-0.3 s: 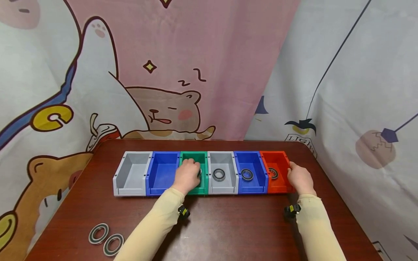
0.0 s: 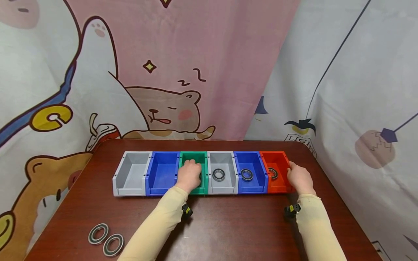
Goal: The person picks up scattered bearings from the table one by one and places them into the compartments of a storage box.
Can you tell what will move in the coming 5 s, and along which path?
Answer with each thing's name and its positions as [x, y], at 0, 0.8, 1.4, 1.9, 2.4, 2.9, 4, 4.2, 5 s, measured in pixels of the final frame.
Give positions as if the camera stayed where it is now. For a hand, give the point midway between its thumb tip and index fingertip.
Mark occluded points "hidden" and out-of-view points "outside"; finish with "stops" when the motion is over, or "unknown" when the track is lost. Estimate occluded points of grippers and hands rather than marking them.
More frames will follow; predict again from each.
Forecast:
left hand: [199, 176] [200, 176] [203, 174] [203, 173] [196, 182] [176, 194] [117, 219] [110, 226] [108, 235]

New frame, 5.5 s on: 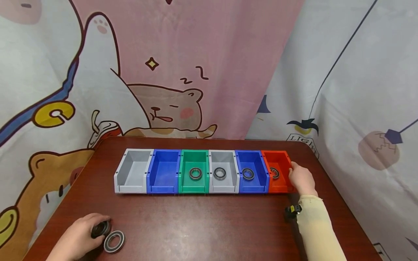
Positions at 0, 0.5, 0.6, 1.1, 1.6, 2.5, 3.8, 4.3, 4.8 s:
metal ball bearing: [101, 229] [109, 211] [113, 206] [147, 181] [166, 170] [172, 173] [167, 172] stops
left hand: [109, 232] [116, 211] [121, 205] [153, 178] [170, 168] [172, 175] [162, 181] [149, 197] [138, 213]

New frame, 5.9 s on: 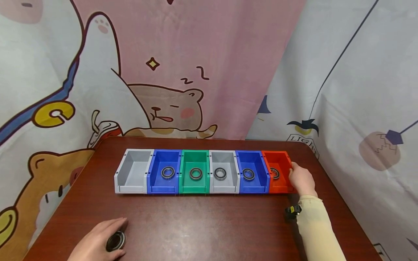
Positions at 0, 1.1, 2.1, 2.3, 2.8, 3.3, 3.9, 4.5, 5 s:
metal ball bearing: [115, 241] [116, 243] [125, 199] [128, 190] [131, 173] [136, 169] [141, 170] stops
left hand: [129, 240] [126, 246] [132, 199] [134, 190] [136, 173] [140, 168] stops

